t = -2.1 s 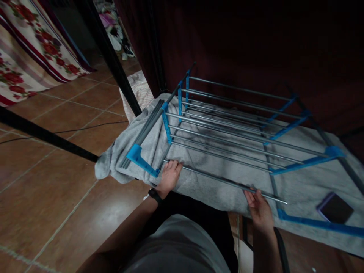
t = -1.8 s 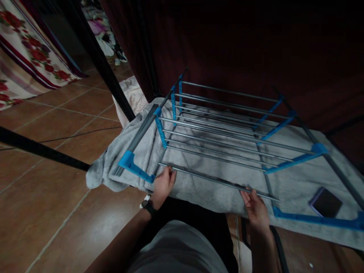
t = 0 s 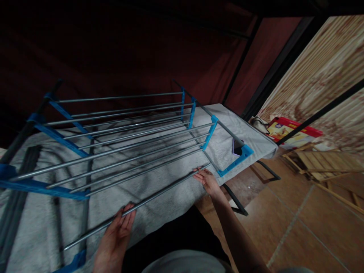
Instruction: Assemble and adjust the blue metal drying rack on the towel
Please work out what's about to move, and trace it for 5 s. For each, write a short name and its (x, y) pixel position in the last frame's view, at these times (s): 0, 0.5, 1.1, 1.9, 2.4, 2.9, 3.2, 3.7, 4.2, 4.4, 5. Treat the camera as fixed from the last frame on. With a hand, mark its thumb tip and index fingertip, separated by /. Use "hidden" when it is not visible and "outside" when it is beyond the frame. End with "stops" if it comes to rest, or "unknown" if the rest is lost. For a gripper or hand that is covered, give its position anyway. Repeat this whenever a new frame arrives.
silver metal rod: (155, 195) (153, 196) (147, 200) (161, 191) (163, 191) (161, 191) (162, 190) (162, 190) (162, 190) (163, 189) (164, 194)
left hand: (124, 214)/(124, 209) (131, 210)/(131, 207) (134, 210)/(134, 206) (116, 217)/(115, 217) (114, 216)/(117, 214) (114, 215)/(116, 213) (114, 215)/(117, 211) (112, 213)/(116, 209) (111, 212)/(114, 210) (109, 214)/(111, 212) (96, 233)/(98, 232)
right hand: (198, 170)/(199, 170) (197, 170)/(200, 173) (193, 173)/(194, 172) (203, 171)/(204, 168) (203, 169)/(204, 169) (203, 168)/(204, 171) (203, 169)/(202, 169) (203, 169)/(202, 172) (204, 170)/(205, 171) (205, 170)/(207, 171) (209, 166)/(211, 168)

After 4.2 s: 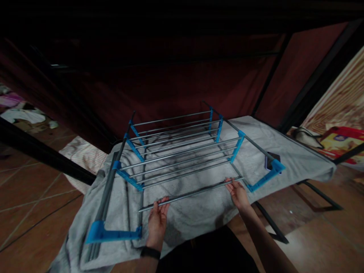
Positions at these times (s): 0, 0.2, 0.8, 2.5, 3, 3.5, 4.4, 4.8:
silver metal rod: (193, 193) (195, 192) (195, 197) (197, 197) (197, 197) (197, 196) (196, 197) (190, 201)
left hand: (157, 202)/(160, 201) (156, 203)/(158, 202) (149, 215)/(150, 214) (158, 210)/(156, 210) (159, 211)/(157, 210) (159, 209)/(157, 210) (156, 212)/(155, 209) (164, 211)/(163, 210)
right hand: (232, 180)/(233, 182) (234, 180)/(236, 182) (237, 178)/(239, 180) (238, 182)/(240, 184) (237, 182)/(239, 183) (237, 183)/(239, 182) (238, 182)/(239, 180) (236, 182)/(237, 183)

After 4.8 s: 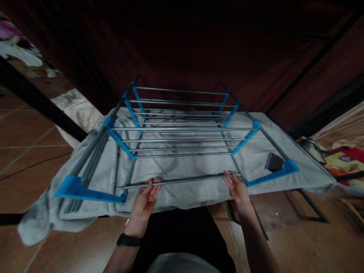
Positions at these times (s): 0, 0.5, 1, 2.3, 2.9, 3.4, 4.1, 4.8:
silver metal rod: (181, 180) (183, 179) (177, 180) (182, 177) (179, 175) (175, 170) (165, 160) (166, 142)
left hand: (153, 184)/(152, 183) (160, 183)/(159, 181) (169, 183)/(168, 180) (164, 178)/(162, 178) (172, 175)/(169, 173) (176, 173)/(173, 168) (180, 166)/(179, 160) (187, 168)/(187, 160)
right hand: (233, 174)/(233, 175) (225, 174)/(227, 178) (220, 175)/(221, 176) (233, 177)/(234, 177) (233, 179)/(233, 178) (233, 180)/(234, 179) (221, 181)/(223, 181) (196, 192)/(192, 194)

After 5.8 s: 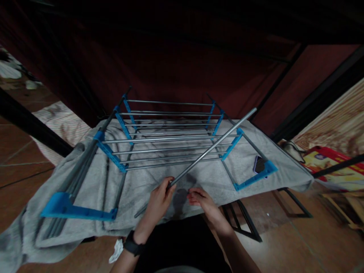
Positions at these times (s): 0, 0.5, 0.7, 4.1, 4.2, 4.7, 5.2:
silver metal rod: (193, 165) (185, 183) (184, 187) (188, 185) (187, 186) (186, 187) (183, 187)
left hand: (175, 187)/(175, 182) (169, 196)/(171, 193) (170, 199)/(173, 196) (132, 192)/(131, 192) (134, 192)/(133, 191) (141, 193)/(139, 191) (141, 194)/(139, 191)
right hand: (192, 192)/(190, 193) (210, 178)/(209, 175) (214, 178)/(214, 176) (224, 182)/(225, 180) (224, 182)/(224, 180) stops

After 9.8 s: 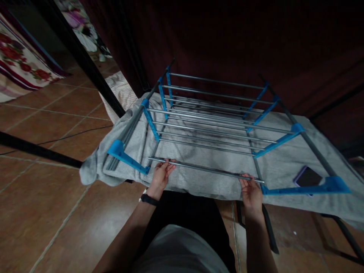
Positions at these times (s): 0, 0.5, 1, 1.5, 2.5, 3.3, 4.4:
left hand: (169, 161)/(168, 161) (167, 160)/(166, 160) (178, 163)/(176, 162) (183, 165)/(180, 163) (184, 166)/(182, 165) (188, 168)/(188, 171) (188, 173)/(194, 169)
right hand: (250, 178)/(251, 178) (251, 178)/(252, 178) (248, 178)/(250, 178) (241, 177)/(243, 177) unknown

